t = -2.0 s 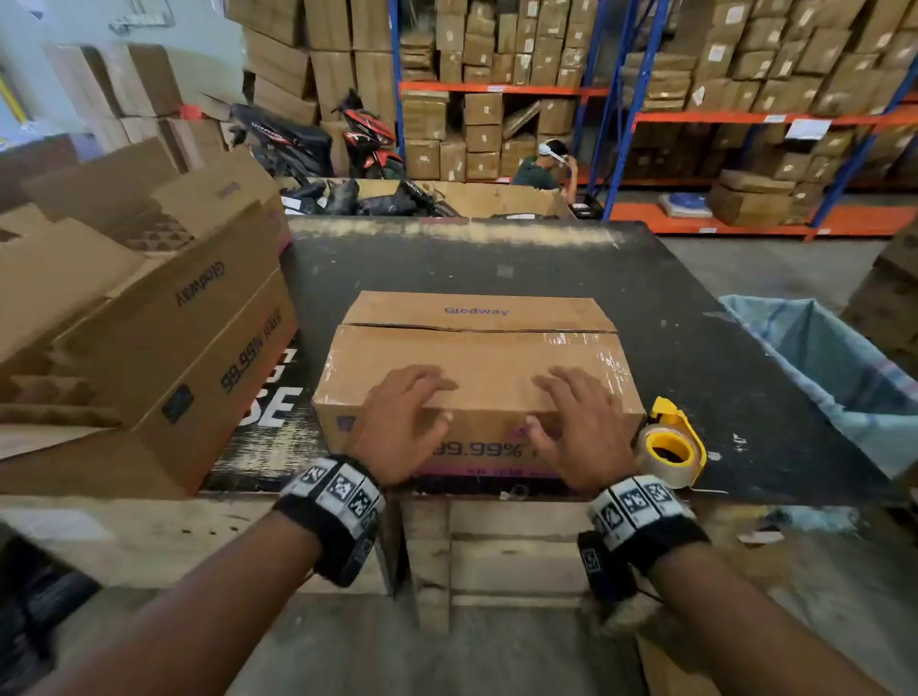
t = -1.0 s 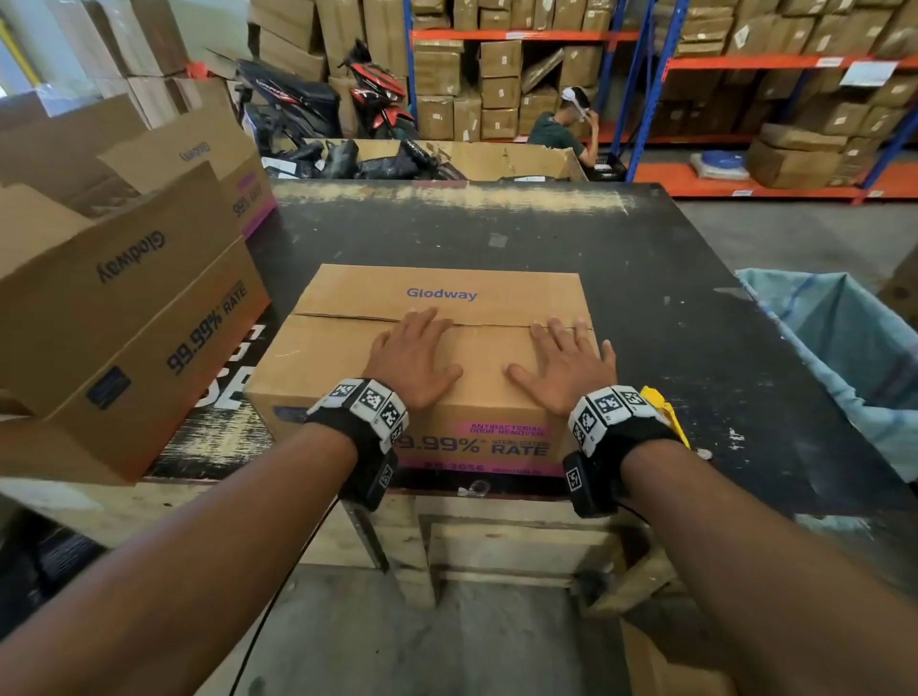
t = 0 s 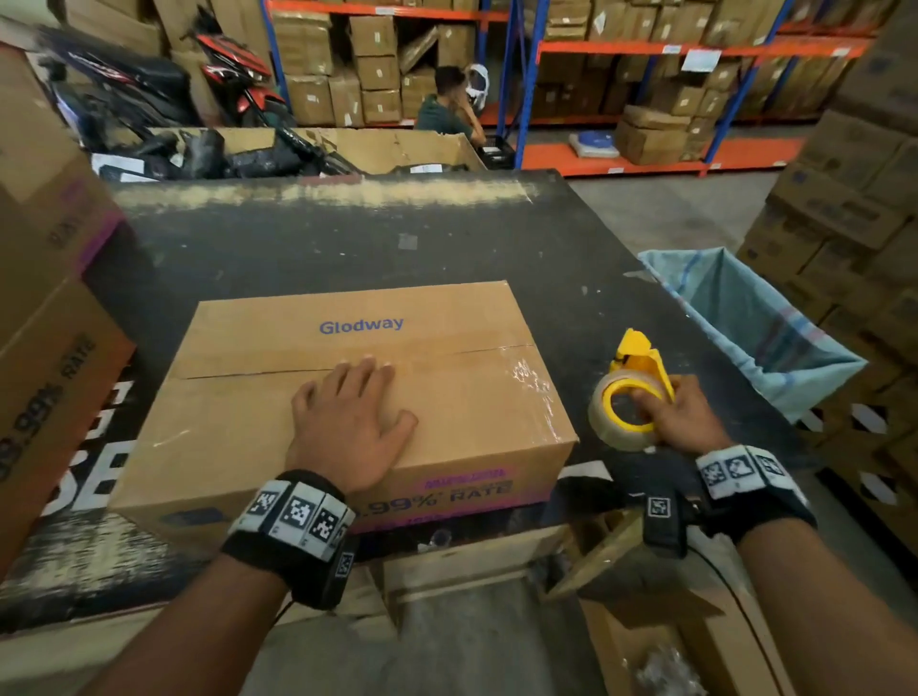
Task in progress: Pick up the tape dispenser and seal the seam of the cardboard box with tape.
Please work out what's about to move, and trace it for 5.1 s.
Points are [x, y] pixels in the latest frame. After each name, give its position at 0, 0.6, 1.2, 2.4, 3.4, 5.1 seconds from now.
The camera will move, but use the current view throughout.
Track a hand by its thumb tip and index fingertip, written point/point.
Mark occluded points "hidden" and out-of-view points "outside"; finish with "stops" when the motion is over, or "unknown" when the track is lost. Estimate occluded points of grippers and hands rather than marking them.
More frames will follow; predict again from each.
closed Glodway cardboard box: [349, 399] [345, 397] [362, 406] [290, 397] [290, 397] [359, 403]
yellow tape dispenser: [631, 392] [385, 314] [351, 312] [180, 329] [220, 340] [664, 380]
left hand: [410, 410]/[392, 368] [406, 411]/[384, 368] [235, 413]/[221, 367] [147, 337]/[150, 319] [152, 378]/[162, 340] [185, 412]/[205, 357]
right hand: [629, 390]/[655, 388] [390, 327]/[387, 280] [357, 326]/[339, 280] [207, 351]/[186, 300] [236, 347]/[219, 318] [654, 391]/[638, 382]

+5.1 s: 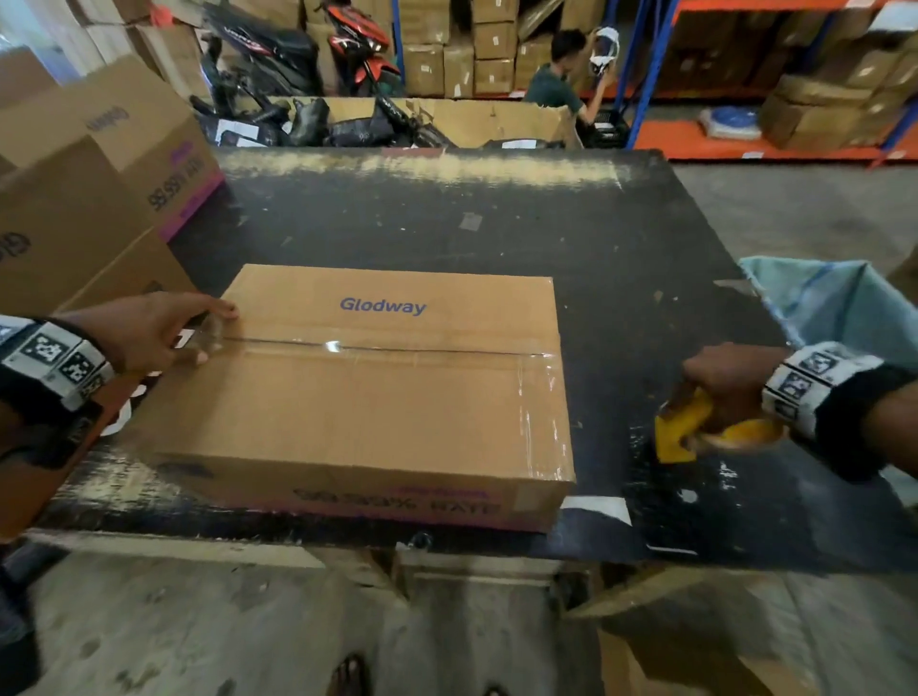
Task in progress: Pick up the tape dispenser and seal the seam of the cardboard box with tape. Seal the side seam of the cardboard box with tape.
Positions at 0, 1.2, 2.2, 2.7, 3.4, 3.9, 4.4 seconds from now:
closed Glodway cardboard box: [366, 387] [382, 393] [382, 393] [386, 384] [349, 397] [348, 406] [317, 401]
yellow tape dispenser: [710, 426] [675, 346] [532, 306] [529, 328] [529, 467] [525, 656] [555, 647]
left hand: [200, 371]/[229, 322] [625, 280]/[648, 272] [529, 266]/[555, 267] [528, 273]/[549, 276] [496, 352]/[537, 282] [541, 475]/[577, 412] [506, 475]/[538, 396]
right hand: [697, 436]/[680, 421] [653, 358]/[727, 294] [499, 306]/[559, 272] [499, 325]/[556, 296] [481, 463]/[555, 404] [502, 626]/[543, 608] [533, 644]/[595, 575]

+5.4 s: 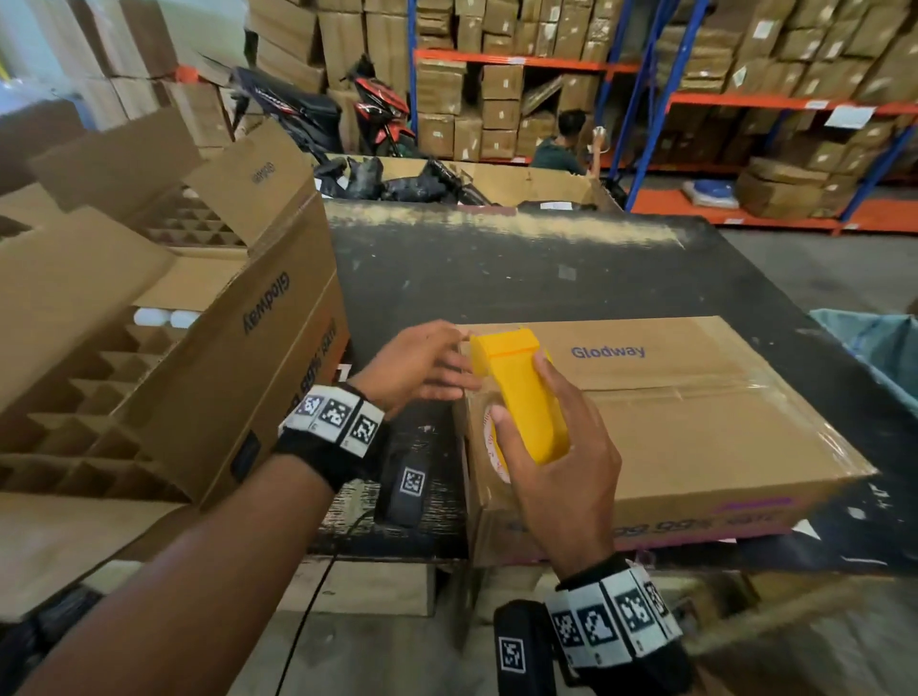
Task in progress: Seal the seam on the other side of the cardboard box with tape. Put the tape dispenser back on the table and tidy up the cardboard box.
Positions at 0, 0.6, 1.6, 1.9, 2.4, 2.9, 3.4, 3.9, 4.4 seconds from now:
closed Glodway cardboard box: [653, 431] [653, 431] [647, 415] [640, 425] [634, 427] [638, 431] [648, 428] [622, 419] [634, 411]
yellow tape dispenser: [516, 399] [513, 389] [495, 370] [503, 400] [508, 673] [592, 643] [718, 601] outside [804, 474]
left hand: [462, 334]/[478, 345] [480, 300]/[488, 277] [463, 322]/[477, 316] [467, 332]/[484, 328] [466, 328]/[485, 328] [506, 399]/[524, 374] [517, 511]/[542, 440] [805, 496]/[790, 435] [786, 485]/[771, 422]
right hand: [498, 413]/[542, 359] [486, 409]/[533, 352] [476, 366]/[506, 336] [479, 394]/[513, 359] [476, 665]/[511, 611] [577, 633]/[589, 580] [719, 609]/[713, 532] outside [825, 457]/[810, 470]

